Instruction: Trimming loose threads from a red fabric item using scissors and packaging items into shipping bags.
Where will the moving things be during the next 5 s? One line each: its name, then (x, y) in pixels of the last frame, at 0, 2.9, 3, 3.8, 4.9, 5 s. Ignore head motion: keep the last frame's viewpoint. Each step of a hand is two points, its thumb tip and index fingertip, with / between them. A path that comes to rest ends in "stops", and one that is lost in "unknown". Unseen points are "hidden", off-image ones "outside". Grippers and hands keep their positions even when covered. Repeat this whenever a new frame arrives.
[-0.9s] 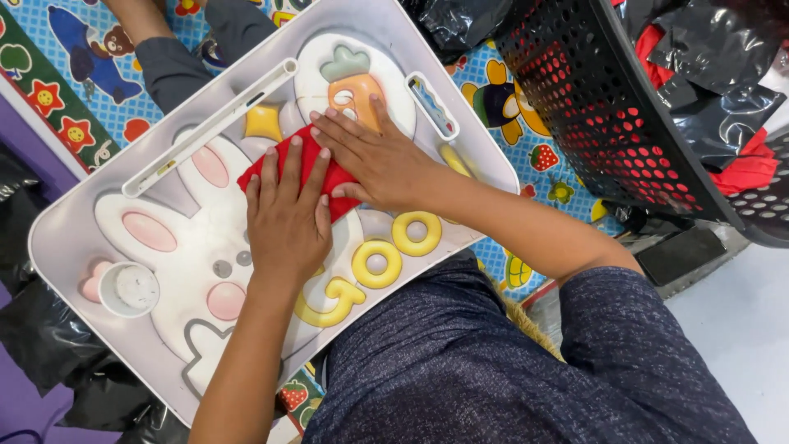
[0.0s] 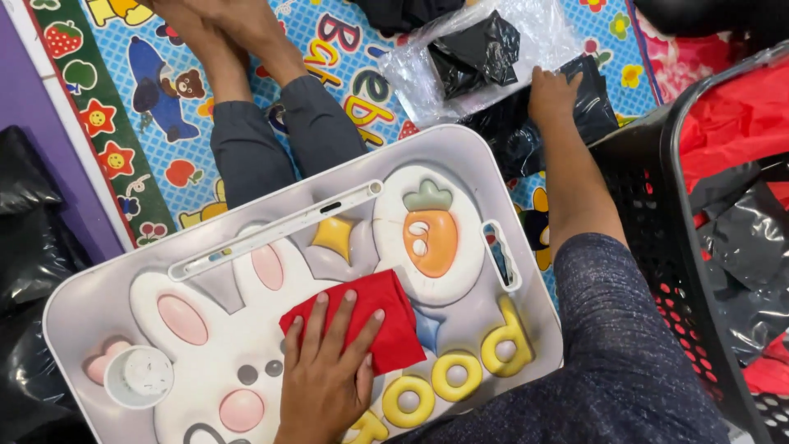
folded red fabric item: (354, 323) (389, 380) (390, 381) (398, 384) (501, 374) (485, 381)
clear plastic bag: hidden hidden (333, 368) (330, 385) (295, 367) (298, 367)
left hand: (369, 358)/(375, 311) (400, 440)/(383, 400) (401, 442)/(383, 402) outside/(393, 398) (359, 420)/(356, 409) (356, 413)/(355, 407)

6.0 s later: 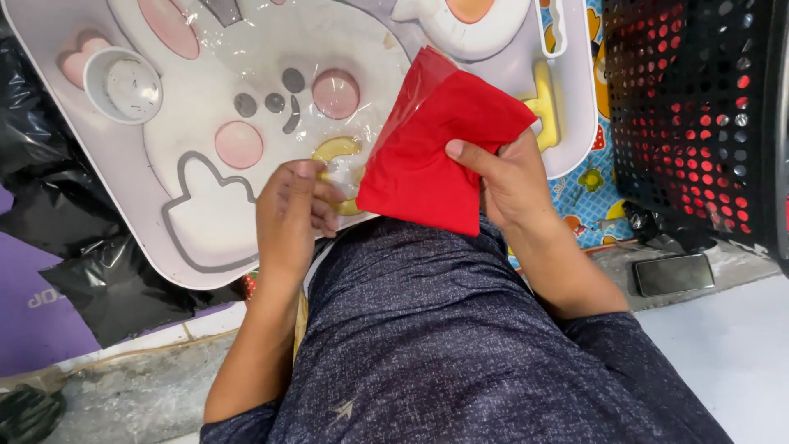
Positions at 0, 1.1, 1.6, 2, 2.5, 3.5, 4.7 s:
folded red fabric item: (441, 142) (404, 117) (392, 99) (382, 89) (383, 81) (391, 72) (365, 114)
clear plastic bag: (339, 92) (341, 87) (342, 85) (350, 88) (369, 87) (403, 86) (401, 119)
left hand: (306, 161)/(322, 167) (394, 179)/(366, 134) (395, 194)/(373, 135) (394, 159)/(372, 121) (362, 137)/(338, 93) (410, 153)/(365, 93) (358, 156)/(342, 83)
right hand: (444, 150)/(466, 100) (414, 131)/(438, 102) (405, 116)/(428, 117) (411, 112)/(433, 99) (422, 107)/(439, 92) (418, 113)/(437, 108) (384, 141)/(399, 120)

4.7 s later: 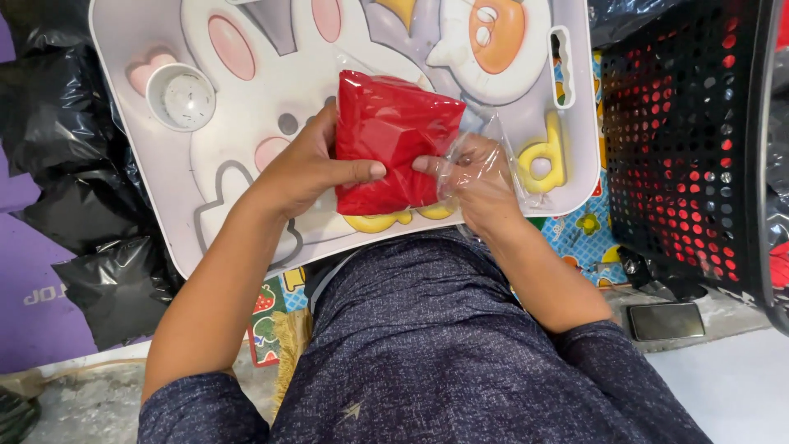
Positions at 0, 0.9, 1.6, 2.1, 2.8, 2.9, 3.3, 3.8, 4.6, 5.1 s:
folded red fabric item: (394, 141) (324, 121) (337, 133) (342, 133) (338, 146) (338, 156) (339, 163) (346, 154) stops
clear plastic bag: (425, 148) (356, 95) (337, 106) (341, 110) (333, 120) (333, 127) stops
left hand: (387, 177)/(375, 112) (320, 139)/(292, 119) (261, 152)/(223, 106) (339, 142)/(320, 86) (278, 93)/(268, 85) (283, 94)/(273, 86) (272, 105)/(266, 79) (348, 158)/(328, 103) (364, 182)/(340, 122) (362, 183)/(337, 116)
right hand: (409, 166)/(424, 149) (510, 31)/(534, 1) (369, 191)/(348, 144) (367, 167)/(362, 104) (365, 185)/(354, 121) (368, 183)/(357, 123) (355, 198)/(344, 135) (360, 197)/(341, 142) (357, 199)/(352, 122) (372, 228)/(351, 147)

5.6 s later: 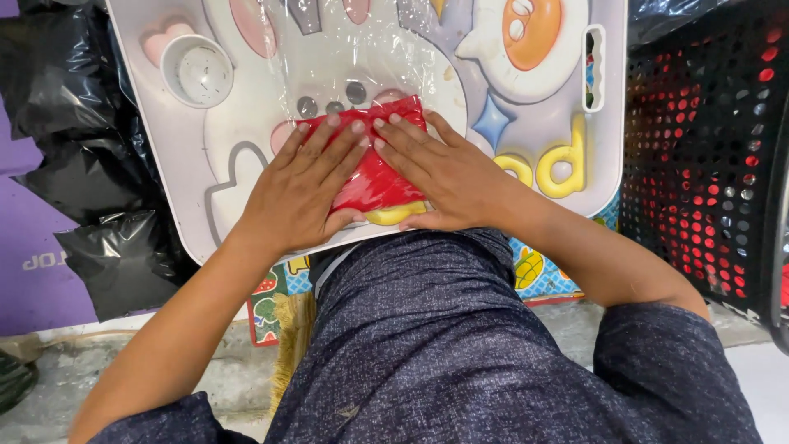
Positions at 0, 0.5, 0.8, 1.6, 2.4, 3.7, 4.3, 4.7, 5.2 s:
folded red fabric item: (367, 155) (365, 162) (363, 168) (358, 73) (363, 66) (358, 66) (377, 56) (384, 58) (372, 54)
clear plastic bag: (360, 121) (359, 130) (357, 138) (358, 63) (363, 54) (358, 54) (375, 43) (381, 45) (371, 41)
left hand: (369, 212)/(367, 143) (348, 253)/(355, 157) (333, 245)/(343, 171) (296, 83)/(299, 79) (298, 51)/(279, 33) (361, 65)/(332, 5) (365, 61)/(342, 3) (367, 64)/(342, 7) (366, 65)/(352, 10)
right hand: (399, 224)/(378, 144) (400, 224)/(379, 146) (422, 200)/(383, 143) (412, 75)/(420, 30) (411, 57)/(435, 19) (368, 121)/(356, 43) (374, 119)/(369, 33) (377, 120)/(371, 33) (388, 109)/(379, 36)

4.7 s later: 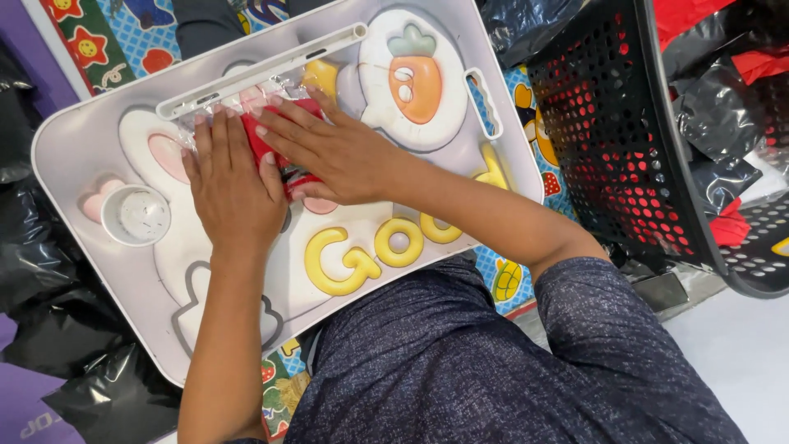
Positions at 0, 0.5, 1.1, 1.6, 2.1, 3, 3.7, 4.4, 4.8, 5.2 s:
folded red fabric item: (274, 148) (262, 148) (263, 142) (284, 128) (285, 113) (294, 137) (282, 162) (314, 175) (343, 182) (354, 223)
clear plastic bag: (268, 138) (258, 138) (260, 132) (281, 120) (281, 104) (288, 130) (279, 157) (311, 171) (342, 180) (357, 224)
black shipping bag: hidden hidden hidden outside outside outside (169, 170) (104, 209) (97, 203) (118, 190)
left hand: (268, 153)/(233, 115) (266, 155)/(241, 116) (267, 154)/(241, 112) (267, 154)/(238, 116) (268, 153)/(253, 121) (301, 186)/(282, 142) (206, 240)/(122, 197) (147, 251)/(75, 235) (152, 229)/(100, 212) (178, 226)/(143, 198)
right hand: (292, 196)/(263, 128) (301, 183)/(271, 128) (299, 186)/(268, 130) (381, 42)/outside (506, 21)/(513, 21) outside (254, 169)/(222, 119) (317, 161)/(313, 127) (363, 170)/(348, 144) (368, 199)/(354, 174)

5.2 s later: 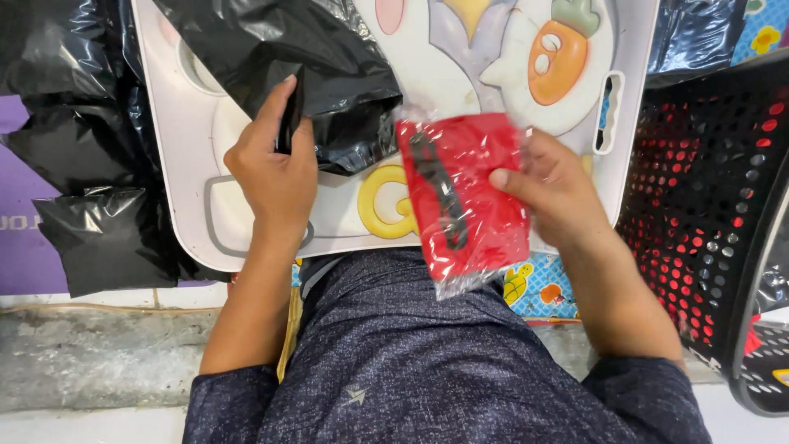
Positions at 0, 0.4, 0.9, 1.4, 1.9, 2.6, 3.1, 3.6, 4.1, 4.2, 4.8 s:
folded red fabric item: (466, 197) (420, 164) (417, 141) (416, 131) (421, 116) (429, 107) (432, 95) (424, 98) (425, 88) stops
clear plastic bag: (469, 200) (423, 166) (423, 144) (421, 135) (426, 119) (432, 109) (435, 100) (427, 102) (428, 91) (426, 90) (429, 84)
black shipping bag: (290, 68) (299, 70) (309, 69) (299, 70) (302, 68) (310, 66) (299, 66) (298, 63) (285, 60) (285, 64) (282, 44)
left hand: (302, 126)/(289, 83) (347, 146)/(335, 110) (355, 155)/(357, 144) (338, 152)/(343, 146) (369, 166)/(358, 135) (373, 150)/(361, 134) (379, 150)/(373, 135) (380, 148)/(360, 124) (371, 148)/(356, 113) (373, 150)/(364, 118) (374, 70)/(379, 67)
right hand: (497, 182)/(494, 150) (447, 149)/(452, 137) (439, 137)/(454, 117) (409, 148)/(455, 104) (424, 139)/(457, 98) (404, 137)/(456, 95) (412, 122)/(447, 96) (403, 129)/(441, 91) (396, 117)/(444, 89) (396, 115)/(445, 87) (395, 118)/(445, 77)

